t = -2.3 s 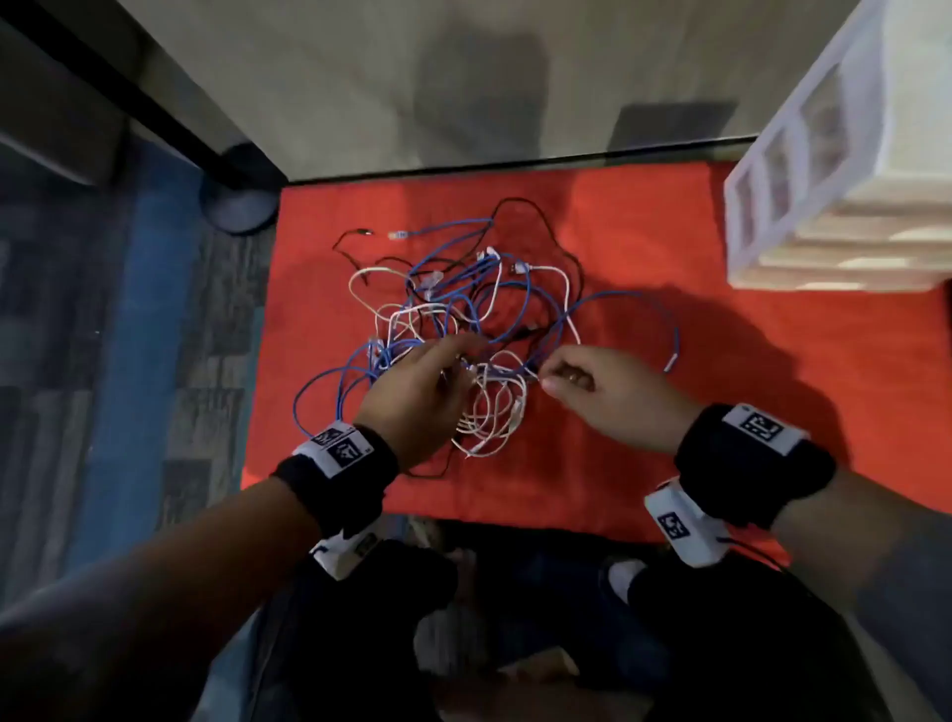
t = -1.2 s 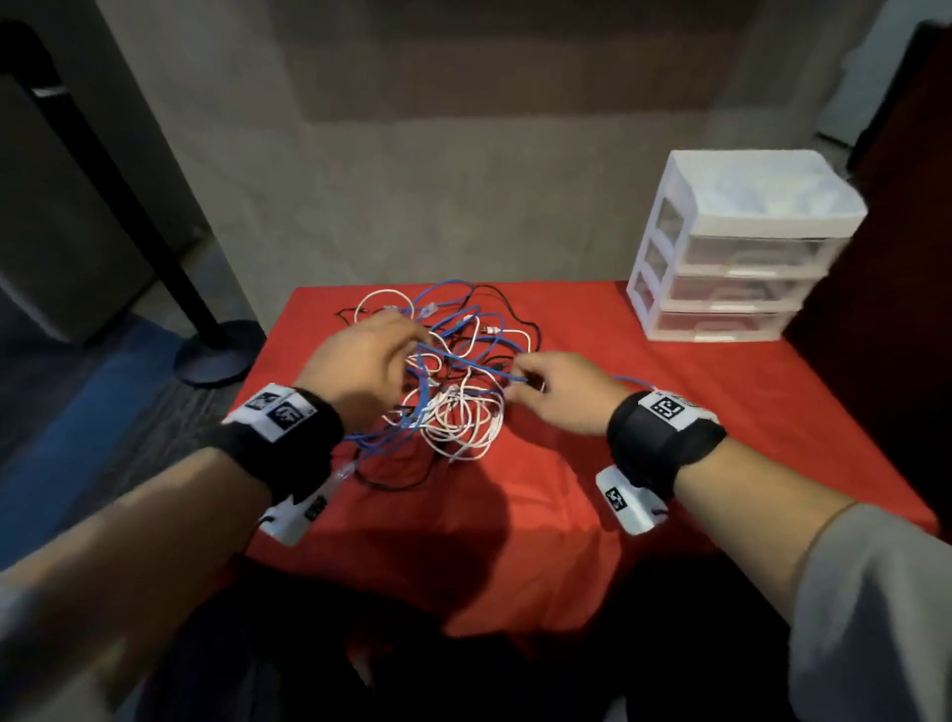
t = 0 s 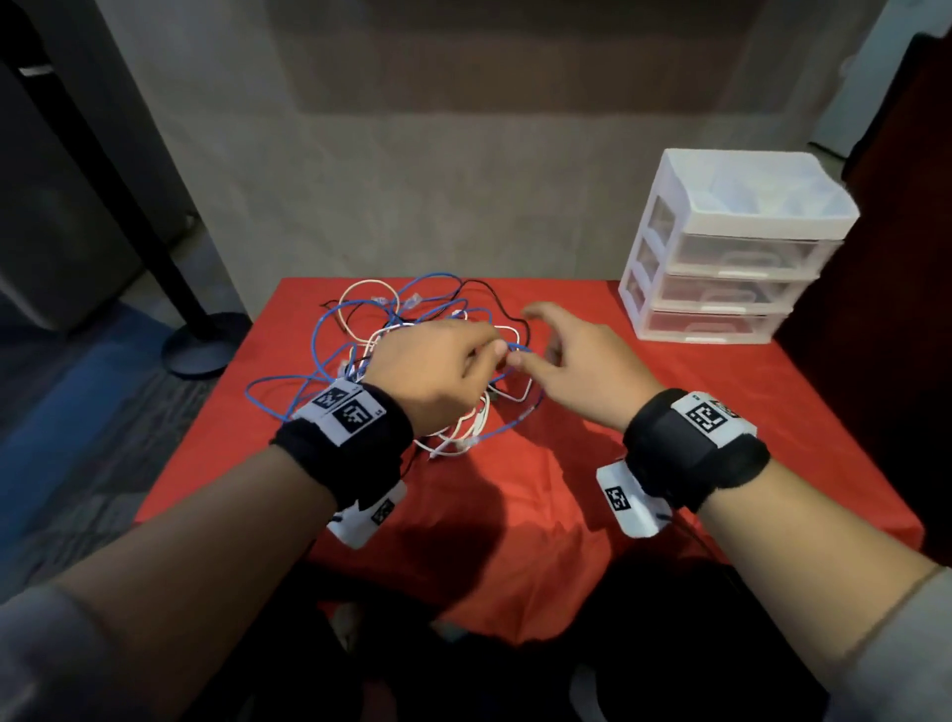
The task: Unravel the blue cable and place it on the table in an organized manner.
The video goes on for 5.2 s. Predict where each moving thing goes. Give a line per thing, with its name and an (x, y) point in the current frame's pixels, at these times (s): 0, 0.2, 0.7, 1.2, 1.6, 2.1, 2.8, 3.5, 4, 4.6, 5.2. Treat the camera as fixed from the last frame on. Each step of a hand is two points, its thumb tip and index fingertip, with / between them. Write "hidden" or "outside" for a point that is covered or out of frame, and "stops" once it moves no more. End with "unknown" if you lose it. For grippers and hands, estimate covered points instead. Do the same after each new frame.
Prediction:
blue network cable: (513, 348) (521, 321) (506, 327) (491, 305) (509, 361) (514, 284) (489, 297) (509, 272) (542, 272) (485, 286) (525, 298)
left hand: (499, 344)/(481, 359) (508, 322)/(496, 334) (498, 332)/(477, 340) (416, 311)/(397, 329) (481, 304)/(465, 325) (384, 338)/(362, 356) (409, 332)/(387, 346) (433, 329)/(415, 344) (408, 322)/(397, 342) (414, 309)/(405, 323) (380, 314)/(398, 297)
right hand: (515, 354)/(519, 334) (535, 330)/(544, 355) (525, 324)/(543, 229) (573, 303)/(574, 321) (478, 317)/(482, 320) (645, 233)/(640, 244) (546, 291)/(549, 307) (477, 310)/(488, 320) (578, 309)/(576, 269) (492, 277)/(523, 293) (548, 286)/(539, 291)

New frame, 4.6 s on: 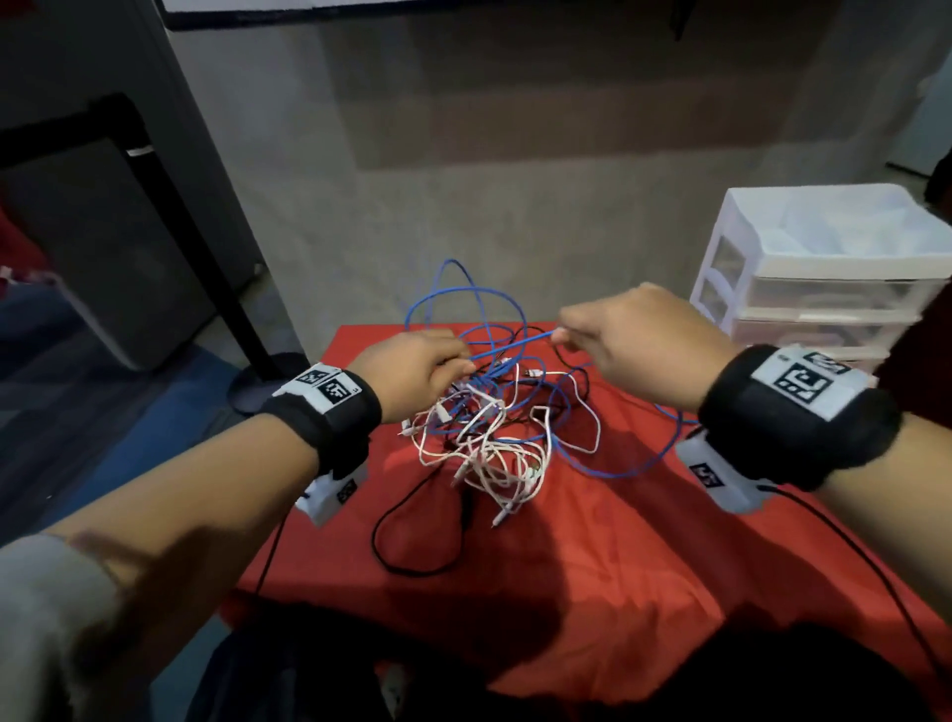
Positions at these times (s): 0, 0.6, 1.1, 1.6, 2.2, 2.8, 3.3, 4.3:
blue network cable: (543, 338) (586, 350) (640, 377) (677, 375) (670, 377) (655, 360) (825, 305) (783, 454)
left hand: (471, 364)/(461, 377) (437, 368)/(454, 350) (404, 383)/(396, 392) (572, 372)/(542, 321) (625, 315)/(638, 330) (587, 322)/(587, 315) (750, 218)/(691, 152) (734, 513)/(736, 512)
right hand: (553, 335)/(586, 350) (614, 343)/(604, 348) (659, 308)/(667, 330) (733, 297)/(720, 321) (681, 385)/(686, 329) (662, 356)/(668, 378) outside (815, 429)/(818, 390)

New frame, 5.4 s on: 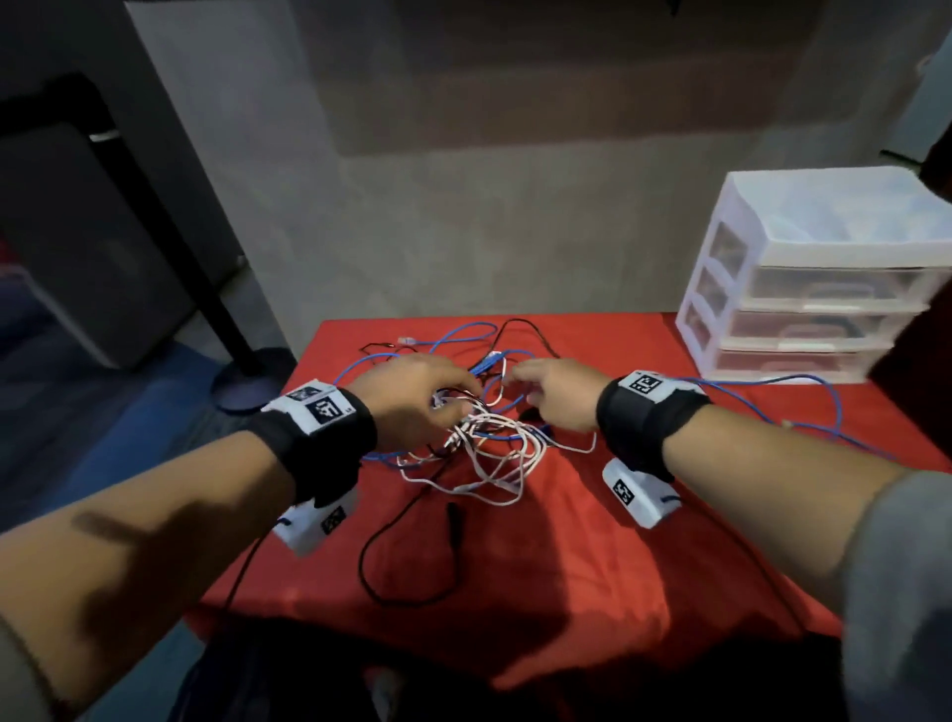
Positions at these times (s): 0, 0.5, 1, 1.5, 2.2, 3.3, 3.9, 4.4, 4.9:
blue network cable: (479, 357) (469, 318) (517, 310) (547, 385) (522, 345) (556, 369) (487, 318) (559, 274) (553, 395)
tangled white cable: (488, 444) (463, 451) stops
left hand: (468, 406)/(477, 400) (466, 339)/(463, 295) (433, 286)/(431, 287) (452, 309)/(421, 363) (512, 221)/(516, 243) (528, 267)/(525, 278) (452, 261)/(443, 287) (435, 295)/(416, 316) (460, 253)/(440, 277)
right hand: (534, 398)/(508, 388) (495, 282)/(517, 288) (593, 311)/(606, 325) (557, 392)/(550, 395) (549, 284)/(560, 244) (520, 272)/(551, 288) (614, 261)/(656, 193) (618, 157)/(614, 203) (509, 316)/(521, 243)

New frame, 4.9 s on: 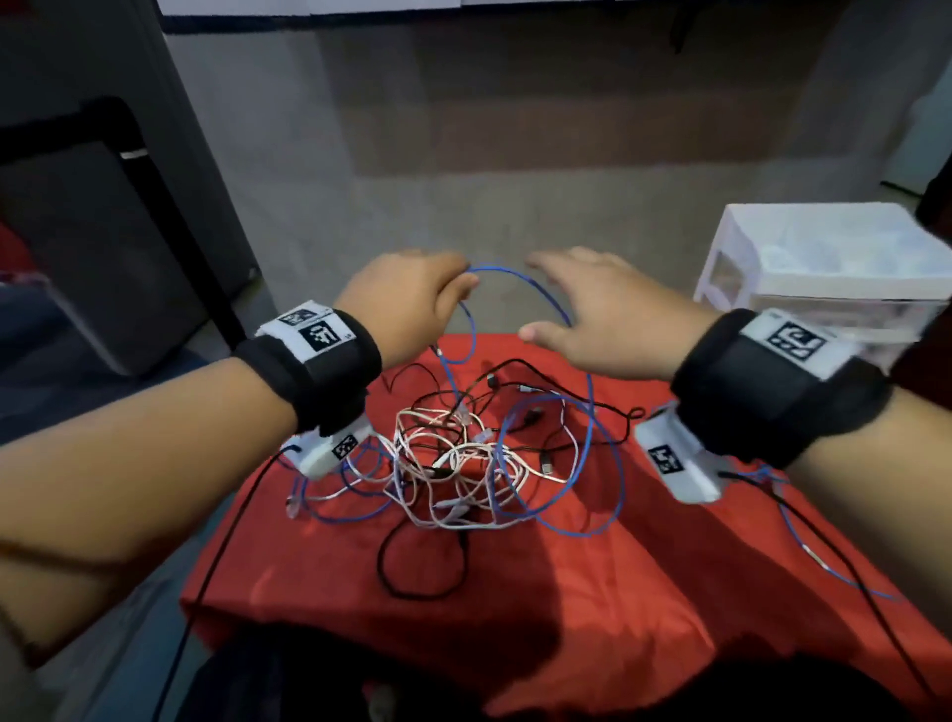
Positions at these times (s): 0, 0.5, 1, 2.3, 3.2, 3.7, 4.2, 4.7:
blue network cable: (558, 409) (601, 394) (646, 401) (588, 449) (716, 347) (675, 319) (662, 309) (780, 242)
tangled white cable: (454, 469) (454, 469) (454, 469) (454, 469) (454, 469) (454, 469) (531, 447) (485, 466)
left hand: (472, 276)/(451, 297) (376, 324)/(366, 347) (417, 197)/(441, 211) (551, 398)/(542, 417) (617, 275)/(632, 291) (573, 296)/(557, 271) (561, 314)/(564, 321) (519, 382)/(504, 395)
right hand: (517, 336)/(529, 268) (671, 201)/(675, 237) (771, 173)/(764, 217) (631, 453)/(620, 447) (721, 328)/(714, 317) (714, 304)/(708, 289) (674, 286)/(666, 299) (817, 232)/(801, 242)

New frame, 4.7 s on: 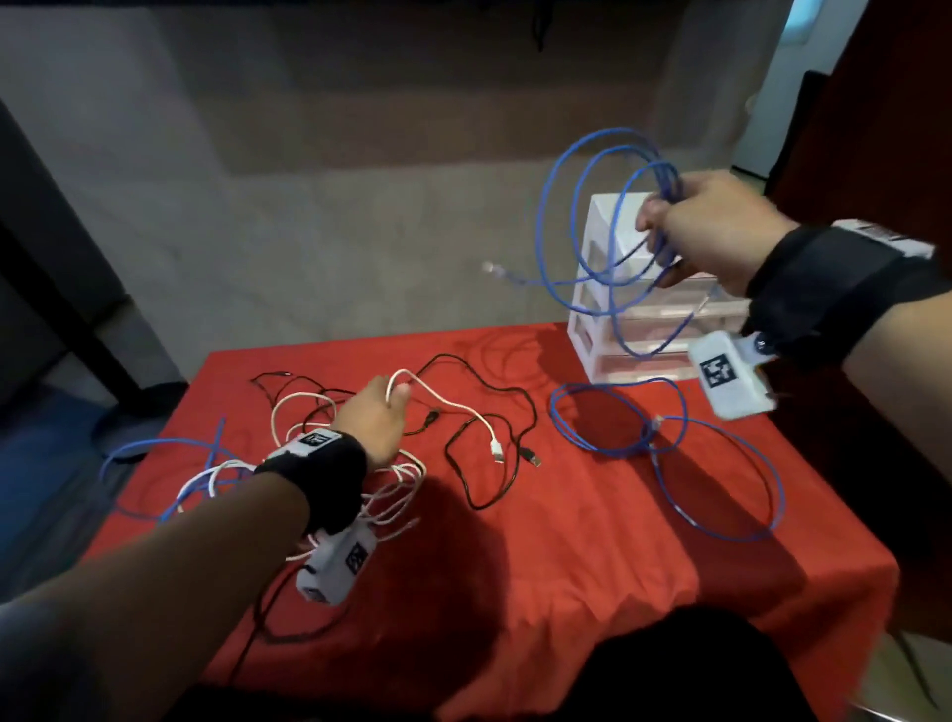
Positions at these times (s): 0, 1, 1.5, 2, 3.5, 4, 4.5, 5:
blue network cable: (613, 231) (636, 445) stops
blue network cable: (164, 469) (164, 469) (164, 469) (149, 489) (402, 351) (381, 384) (405, 359) (452, 463)
tangled white cable: (379, 476) (347, 484) stops
left hand: (406, 385)/(394, 400) (445, 416)/(436, 380) (156, 356)/(150, 369) (172, 413)/(162, 435) (255, 350)/(246, 377) (267, 307)/(283, 338) (291, 358)/(295, 389) (390, 369)/(400, 397)
right hand: (652, 219)/(638, 229) (618, 364)/(635, 348) (327, 471)/(347, 475) (192, 436)/(205, 407) (575, 246)/(566, 276) (531, 328)/(551, 271) (506, 248)/(502, 281) (400, 375)/(396, 296)

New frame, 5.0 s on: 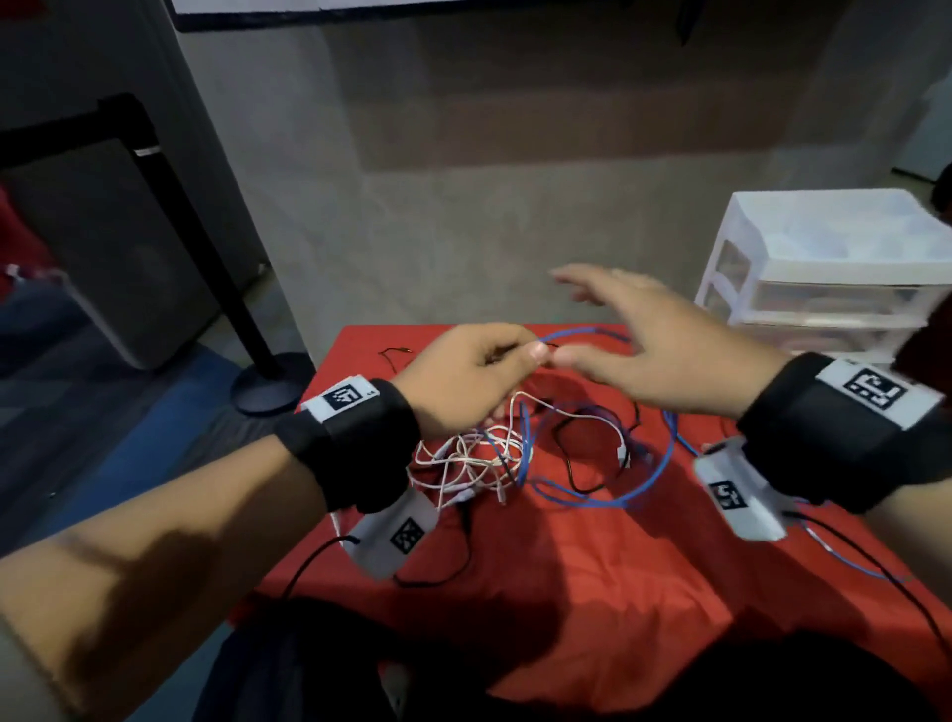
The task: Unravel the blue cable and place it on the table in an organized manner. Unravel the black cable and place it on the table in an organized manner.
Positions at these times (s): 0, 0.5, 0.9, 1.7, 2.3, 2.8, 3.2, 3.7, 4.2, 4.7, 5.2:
blue network cable: (595, 439) (525, 462) (521, 434) (516, 440) (540, 437) (715, 326) (765, 426) (756, 418) stops
tangled white cable: (464, 462) (464, 462) (464, 462) (467, 438) (478, 449) (502, 447) (513, 448) (497, 455) stops
thin black cable: (573, 439) (573, 439) (573, 439) (573, 439) (573, 439) (573, 439) (573, 439) (573, 439) (573, 439) (573, 439) (541, 358)
left hand: (538, 347)/(546, 374) (437, 433)/(433, 440) (455, 403)/(438, 414) (447, 444)/(457, 446) (459, 438)/(447, 429) (469, 415)/(461, 436) (501, 420)/(498, 434) (487, 403)/(487, 411) (553, 433)/(548, 401) (537, 407)/(539, 398) (543, 403)/(549, 416)
right hand: (556, 352)/(551, 280) (564, 355)/(523, 349) (497, 366)/(517, 394) (522, 355)/(523, 389) (527, 363)/(522, 387) (774, 252)/(750, 274) (795, 388)/(814, 412) (721, 310)/(727, 315) (551, 382)/(558, 398) (573, 429)/(588, 418) (585, 368)/(583, 363)

